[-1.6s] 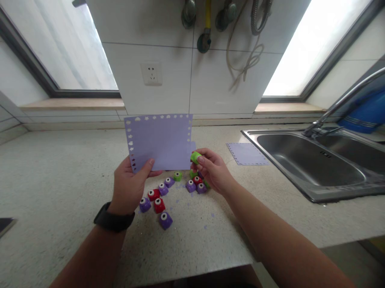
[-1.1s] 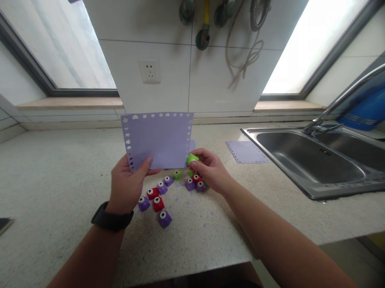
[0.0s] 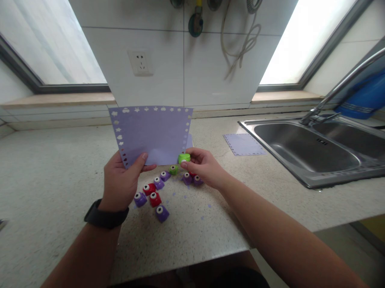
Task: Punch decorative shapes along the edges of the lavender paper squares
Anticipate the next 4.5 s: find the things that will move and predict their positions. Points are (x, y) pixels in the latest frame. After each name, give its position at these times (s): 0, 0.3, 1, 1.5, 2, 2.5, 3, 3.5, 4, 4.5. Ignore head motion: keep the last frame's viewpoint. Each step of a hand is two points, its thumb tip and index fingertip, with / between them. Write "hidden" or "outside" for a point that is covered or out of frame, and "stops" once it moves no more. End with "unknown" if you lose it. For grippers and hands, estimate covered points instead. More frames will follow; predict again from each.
lavender paper square with punched edges: (153, 136) (153, 136) (153, 139) (153, 138) (153, 138) (153, 139) (153, 139) (153, 140) (146, 134) (136, 130)
green craft punch: (184, 158) (184, 158) (184, 161) (184, 159) (184, 159) (186, 161) (186, 162) (186, 162) (192, 149) (187, 161)
left hand: (148, 154)/(143, 149) (149, 154)/(143, 149) (149, 154)/(144, 150) (149, 154)/(144, 149) (149, 154)/(145, 150) (150, 155)/(145, 151) (150, 155)/(144, 152) (150, 155)/(145, 151) (145, 152)/(138, 146) (138, 151)/(131, 145)
right hand: (179, 166)/(180, 158) (179, 166)/(180, 158) (177, 169)/(181, 161) (179, 167)/(180, 160) (178, 168)/(181, 160) (178, 170)/(185, 162) (178, 171)/(189, 162) (176, 171)/(189, 161) (190, 148)/(191, 151) (183, 161)/(183, 159)

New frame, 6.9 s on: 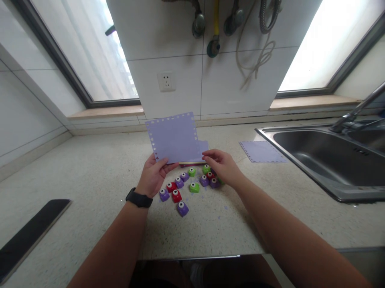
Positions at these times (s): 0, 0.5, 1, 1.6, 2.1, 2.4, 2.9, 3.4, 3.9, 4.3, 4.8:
lavender paper square with punched edges: (174, 139) (182, 145) (180, 153) (184, 159) (182, 161) (162, 147) (162, 146) (165, 145) (170, 149) (178, 154) (181, 156)
red craft punch: (176, 196) (176, 196) (176, 196) (176, 196) (176, 196) (176, 196) (176, 196) (176, 196) (196, 170) (211, 149) (215, 149)
left hand: (170, 158)/(167, 151) (177, 163)/(176, 154) (172, 160)/(171, 154) (157, 156)/(169, 161) (173, 169)/(175, 165) (157, 155)/(157, 149) (154, 155)/(156, 150) (156, 154)/(157, 149) (162, 155)/(162, 149) (168, 158)/(169, 154) (170, 160)/(171, 155)
right hand: (204, 158)/(202, 156) (204, 159)/(203, 159) (208, 156)/(206, 149) (211, 153)/(206, 144) (208, 154)/(207, 144) (200, 169)/(198, 168) (199, 189)/(199, 186) (181, 194)/(171, 194) (196, 177)/(200, 169) (208, 155)/(216, 148) (210, 154)/(220, 148)

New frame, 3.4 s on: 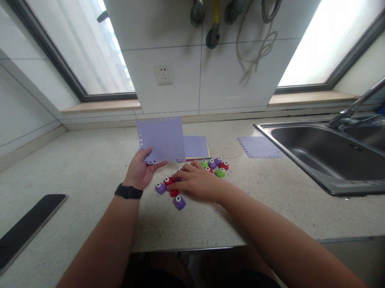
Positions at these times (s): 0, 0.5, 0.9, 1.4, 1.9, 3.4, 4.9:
lavender paper square with punched edges: (162, 140) (168, 144) (175, 149) (178, 150) stops
red craft punch: (174, 192) (193, 165) (209, 144) (213, 143) (212, 143) (217, 139) (215, 141)
left hand: (153, 149)/(154, 144) (159, 150)/(159, 144) (165, 153)/(166, 149) (167, 155)/(168, 150) stops
right hand: (179, 188)/(168, 188) (193, 171)/(197, 164) (206, 150)/(214, 143) (208, 148)/(217, 142) (207, 148)/(217, 143) (213, 141)/(216, 136) (214, 142)/(218, 141)

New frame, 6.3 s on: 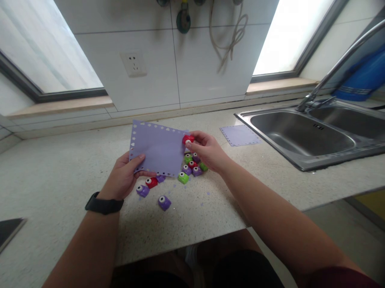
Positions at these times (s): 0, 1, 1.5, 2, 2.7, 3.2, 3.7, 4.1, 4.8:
right hand: (185, 144)/(186, 137) (187, 142)/(187, 136) (187, 142)/(187, 137) (186, 143)/(187, 137) (187, 143)/(188, 138) (186, 145)/(188, 139) (186, 147)/(192, 144) stops

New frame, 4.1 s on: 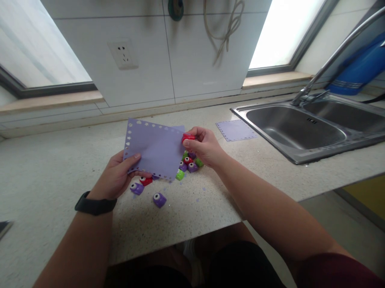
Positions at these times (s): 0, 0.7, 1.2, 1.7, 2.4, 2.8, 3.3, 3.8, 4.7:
lavender paper square with punched edges: (152, 149) (153, 150) (153, 151) (152, 146) (144, 140) (136, 135) (135, 141) (120, 145) (133, 148)
red craft punch: (188, 139) (189, 138) (189, 139) (192, 130) (187, 134) (183, 140) (173, 161) (169, 164) (167, 178)
left hand: (144, 156)/(144, 151) (144, 157)/(144, 152) (144, 158)/(144, 152) (140, 153)/(141, 149) (134, 150)/(133, 145) (131, 148)/(127, 141) (130, 152)/(127, 146) (117, 159)/(113, 153) (125, 158)/(127, 152)
right hand: (181, 142)/(189, 139) (181, 141)/(189, 138) (180, 142)/(190, 139) (190, 128)/(191, 129) (185, 133)/(185, 134) (179, 142)/(178, 140) (171, 159)/(171, 160) (168, 162)/(168, 164) (165, 181)/(165, 179)

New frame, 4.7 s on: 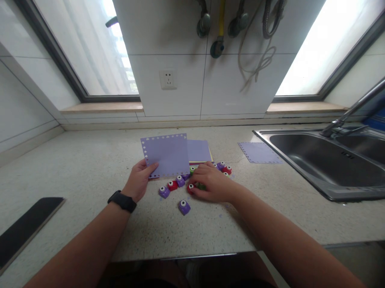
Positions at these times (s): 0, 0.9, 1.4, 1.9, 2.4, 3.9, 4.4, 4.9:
lavender paper square with punched edges: (167, 155) (167, 156) (166, 156) (160, 151) stops
red craft punch: (191, 188) (196, 194) (199, 196) stops
green craft punch: (192, 170) (192, 170) (192, 170) (192, 170) (192, 174) (186, 188) stops
purple craft punch: (186, 176) (186, 176) (186, 176) (186, 176) (186, 176) (190, 175) (192, 179) (196, 169)
left hand: (161, 162)/(160, 158) (160, 162)/(160, 158) (160, 162)/(159, 158) (155, 160)/(152, 157) stops
right hand: (192, 191)/(190, 188) (194, 197)/(196, 193) (196, 198)/(200, 196) (199, 170)/(194, 165) (197, 175)/(193, 175) (188, 177)/(191, 174) (189, 181)/(191, 178) (195, 169)/(196, 168)

